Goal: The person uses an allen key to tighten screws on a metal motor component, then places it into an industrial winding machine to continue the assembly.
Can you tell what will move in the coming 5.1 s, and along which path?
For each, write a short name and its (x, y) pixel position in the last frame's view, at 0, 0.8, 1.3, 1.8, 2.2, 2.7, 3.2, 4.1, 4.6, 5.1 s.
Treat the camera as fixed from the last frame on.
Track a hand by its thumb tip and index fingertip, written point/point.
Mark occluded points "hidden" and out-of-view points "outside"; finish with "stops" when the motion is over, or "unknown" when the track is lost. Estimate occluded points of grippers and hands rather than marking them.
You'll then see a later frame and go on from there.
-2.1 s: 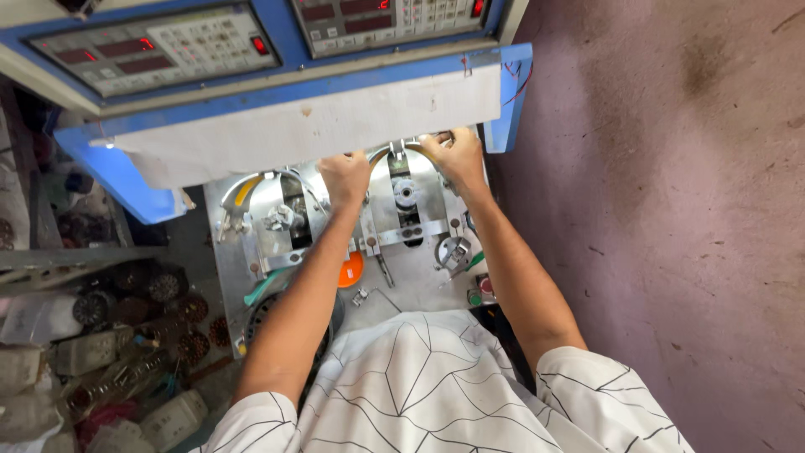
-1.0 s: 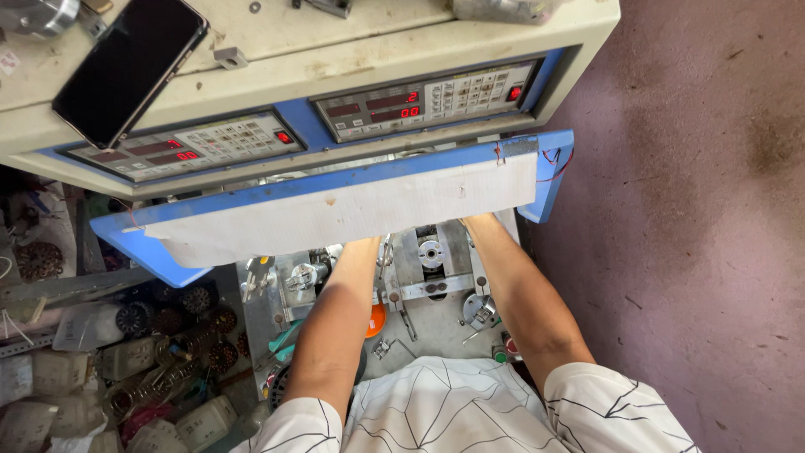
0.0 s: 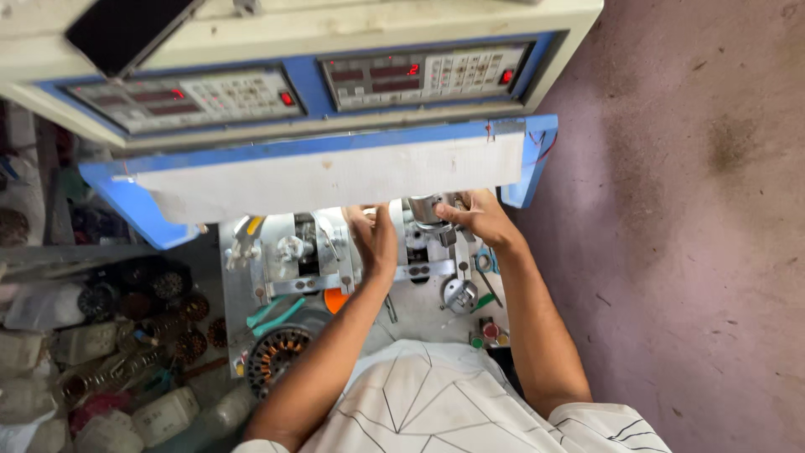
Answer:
round steel winding die with raised ridge: (430, 209) (434, 351) (429, 333) (428, 322) (430, 333) (428, 330) (426, 333) (441, 331) (445, 346) (443, 346)
small allen key: hidden hidden hidden (455, 336) (449, 332) (443, 330) (441, 335) (476, 347) (460, 339) (460, 346)
left hand: (384, 202)/(376, 203) (427, 318)/(443, 344) (424, 304)/(439, 325) (423, 334)/(413, 333) (438, 352)/(425, 310) (435, 341)/(419, 309) (426, 343)/(427, 317) (465, 349)/(432, 344) (451, 370)/(445, 330) (451, 366)/(446, 329)
right hand: (437, 209)/(437, 184) (437, 328)/(435, 347) (440, 327)/(439, 331) (456, 346)/(452, 331) (444, 335)/(445, 323) (437, 337)/(437, 327) (441, 342)/(432, 330) (474, 355)/(474, 337) (460, 347)/(458, 330) (467, 352)/(452, 337)

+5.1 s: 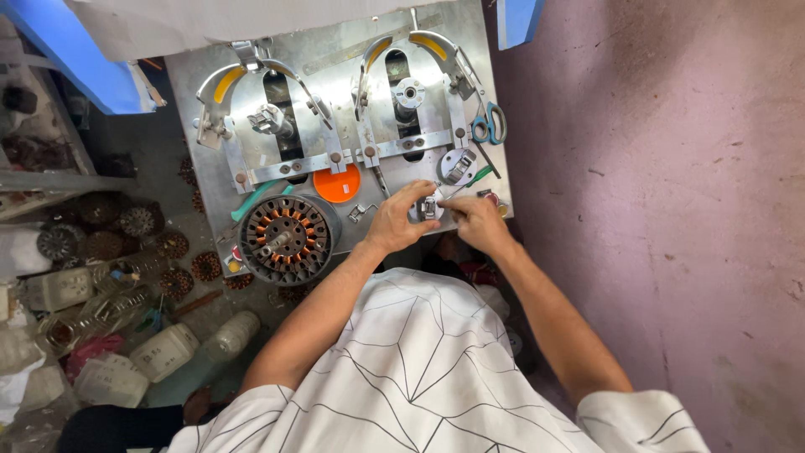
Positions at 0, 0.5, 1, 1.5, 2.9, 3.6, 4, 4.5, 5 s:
small allen key: (445, 206) (451, 203) (443, 207) (450, 205) (460, 210) (459, 200) (451, 200) (455, 192) (453, 189)
right hand: (452, 212)/(436, 198) (461, 197)/(464, 191) (441, 210)/(433, 200) (439, 206)/(445, 199) (474, 200)/(475, 200) (450, 198)/(460, 198) (445, 202)/(445, 195) (450, 195)/(447, 189) (442, 190)/(451, 188)

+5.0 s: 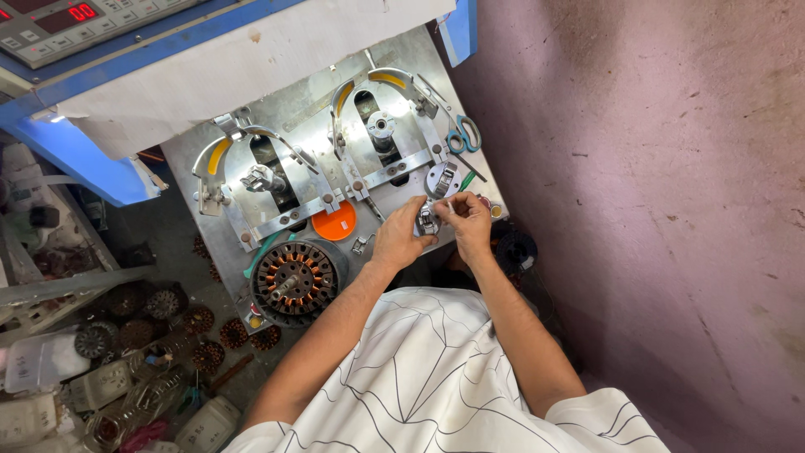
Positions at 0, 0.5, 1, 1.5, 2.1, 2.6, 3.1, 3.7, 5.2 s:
round steel winding die with raised ridge: (428, 218) (428, 220) (428, 217) (424, 219) (427, 221) (427, 219) (430, 221) (430, 221) (362, 182)
small allen key: (448, 203) (449, 201) (453, 204) (454, 212) (450, 220) (453, 214) stops
left hand: (435, 243)/(423, 197) (436, 243)/(423, 197) (438, 241)/(425, 196) (409, 227)/(401, 214) (416, 232)/(400, 207) (418, 226)/(411, 217) (405, 215)/(403, 209) (397, 210)/(396, 204) (379, 214)/(340, 133)
right hand: (438, 205)/(446, 201) (442, 211)/(451, 196) (454, 204)/(451, 202) (452, 223)/(447, 212) (440, 226)/(441, 219) (438, 221)/(446, 207) (445, 219)/(446, 213) (460, 216)/(458, 213) (452, 220)/(450, 214)

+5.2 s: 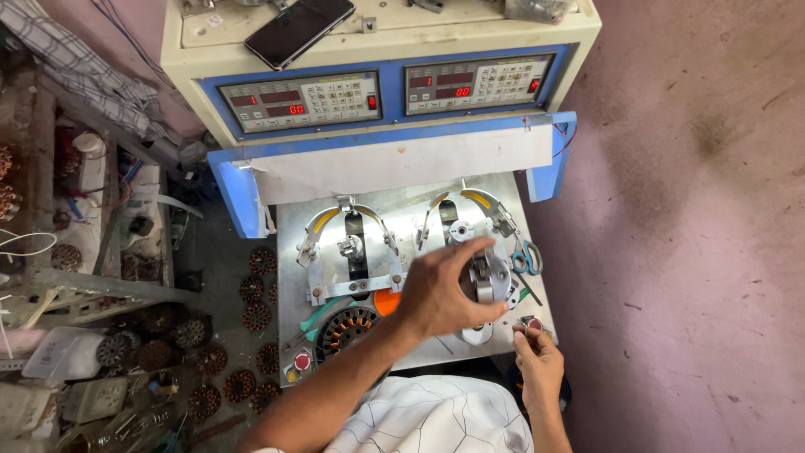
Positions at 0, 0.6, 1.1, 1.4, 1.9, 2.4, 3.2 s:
round steel winding die with raised ridge: (488, 277) outside outside hidden hidden hidden hidden
small allen key: (522, 327) (527, 288) (520, 293) (521, 295) (485, 314) (522, 335) hidden
left hand: (502, 304)/(491, 239) outside outside unknown
right hand: (517, 334)/(515, 329) (528, 293)/(523, 290) (518, 301)/(514, 299) (518, 302)/(515, 298) (478, 324)/(485, 313) (511, 340)/(514, 339) (527, 298)/(517, 285)

